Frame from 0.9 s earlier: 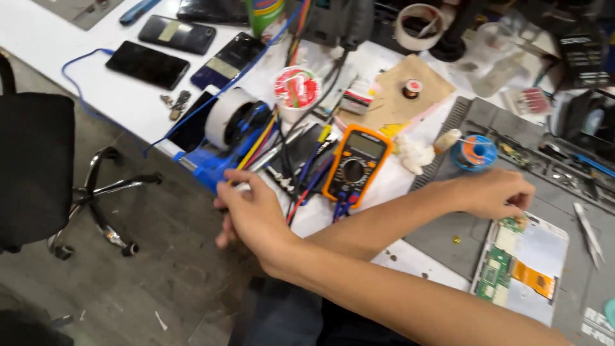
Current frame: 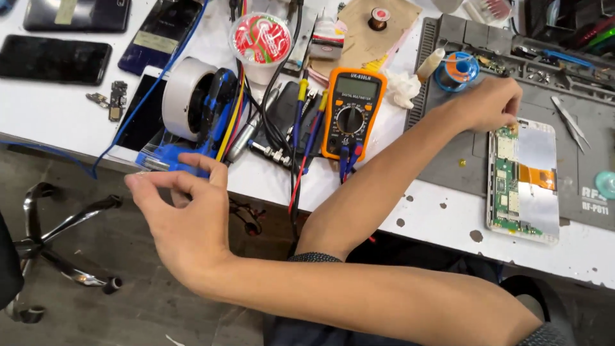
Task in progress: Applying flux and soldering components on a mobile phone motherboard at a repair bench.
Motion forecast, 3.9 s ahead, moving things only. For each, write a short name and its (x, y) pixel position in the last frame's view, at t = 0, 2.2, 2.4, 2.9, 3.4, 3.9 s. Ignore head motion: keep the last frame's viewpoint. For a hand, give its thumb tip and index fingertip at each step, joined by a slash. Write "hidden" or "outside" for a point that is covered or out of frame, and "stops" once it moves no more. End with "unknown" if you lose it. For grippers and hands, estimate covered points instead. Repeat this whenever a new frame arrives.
left hand: (514, 119)/(509, 121) (509, 115)/(494, 99) (502, 117)/(498, 115) (499, 122)/(499, 117) stops
right hand: (133, 179)/(134, 184) (183, 213)/(196, 230) (238, 218)/(227, 197) (595, 117)/(590, 136) (557, 126)/(559, 123) (522, 119)/(537, 97)

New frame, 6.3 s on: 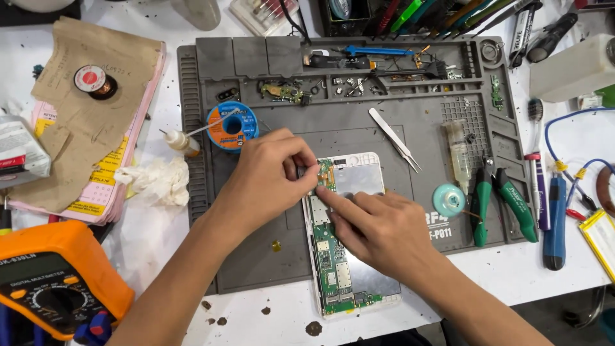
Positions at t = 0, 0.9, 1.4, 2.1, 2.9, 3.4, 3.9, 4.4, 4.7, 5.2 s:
small amber flux bottle with white nozzle: (183, 143) (183, 143) (183, 143) (183, 143) (183, 143) (183, 143) (183, 143) (183, 139) (223, 110) (298, 159)
left hand: (310, 169)/(309, 170) (307, 156)/(305, 144) (305, 165)/(310, 142) (310, 158)/(311, 154) (323, 172)/(312, 158) (320, 159)/(314, 162) (279, 160)/(305, 179) (196, 147)/(172, 130) (232, 117)/(231, 89) (302, 173)/(311, 151)
right hand: (337, 211)/(322, 197) (331, 200)/(320, 175) (333, 202)/(317, 170) (348, 218)/(324, 192) (349, 220)/(327, 195) (498, 176)/(505, 233) (537, 175)/(553, 180) (503, 174)/(493, 185) (494, 176)/(486, 182) (476, 172)/(468, 178)

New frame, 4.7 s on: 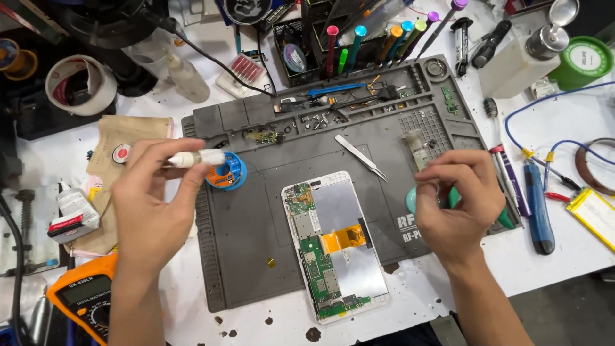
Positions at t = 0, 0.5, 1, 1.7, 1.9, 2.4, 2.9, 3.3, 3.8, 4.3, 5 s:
small amber flux bottle with white nozzle: (199, 159) (267, 185) (270, 187) (284, 195) (285, 196) (288, 194) (289, 187) (307, 192) (314, 180) stops
left hand: (205, 162)/(201, 143) (270, 195)/(276, 177) (269, 188)/(269, 174) (251, 191)/(274, 191) (241, 200)/(273, 193) (263, 191)/(277, 190) (282, 185)/(281, 162) (283, 192)/(290, 194) (242, 161)/(253, 157) (253, 165)/(265, 167) (258, 167)/(269, 170)
right hand: (432, 172)/(421, 179) (418, 172)/(406, 178) (405, 170)/(398, 179) (406, 172)/(394, 177) (406, 171)/(394, 176) (404, 171)/(394, 175) (292, 207)/(291, 169) (300, 217)/(296, 182) (306, 188)/(312, 168) (299, 189)/(307, 175) (306, 181)/(308, 168)

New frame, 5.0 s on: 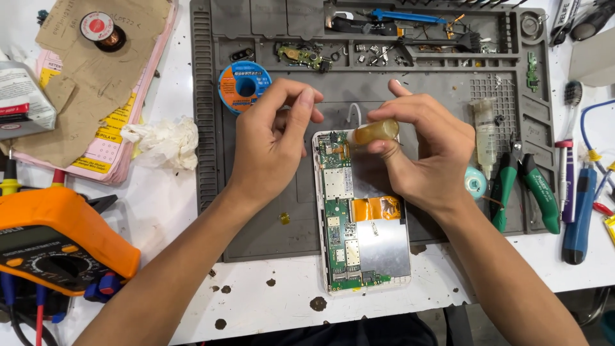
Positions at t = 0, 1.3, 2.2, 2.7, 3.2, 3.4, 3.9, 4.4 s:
right hand: (371, 133)/(374, 116) (373, 117)/(370, 128) (378, 122)/(377, 122) (386, 116)/(372, 123) (387, 131)/(381, 125) (388, 125)/(377, 132) (391, 120)/(379, 131) (371, 125)/(379, 129)

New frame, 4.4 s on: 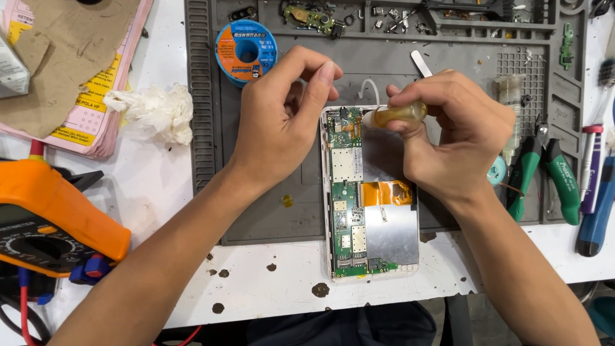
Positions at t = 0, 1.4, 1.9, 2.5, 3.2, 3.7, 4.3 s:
left hand: (328, 70)/(336, 85) (330, 71)/(338, 86) (337, 76)/(337, 84) (334, 77)/(337, 83) (336, 78)/(339, 83) (335, 79)/(336, 84) (337, 85)/(340, 87)
right hand: (389, 99)/(397, 104) (408, 113)/(396, 112) (391, 112)/(390, 101) (386, 116)/(387, 105) (405, 111)/(387, 117) (402, 107)/(388, 105) (397, 109)/(399, 99)

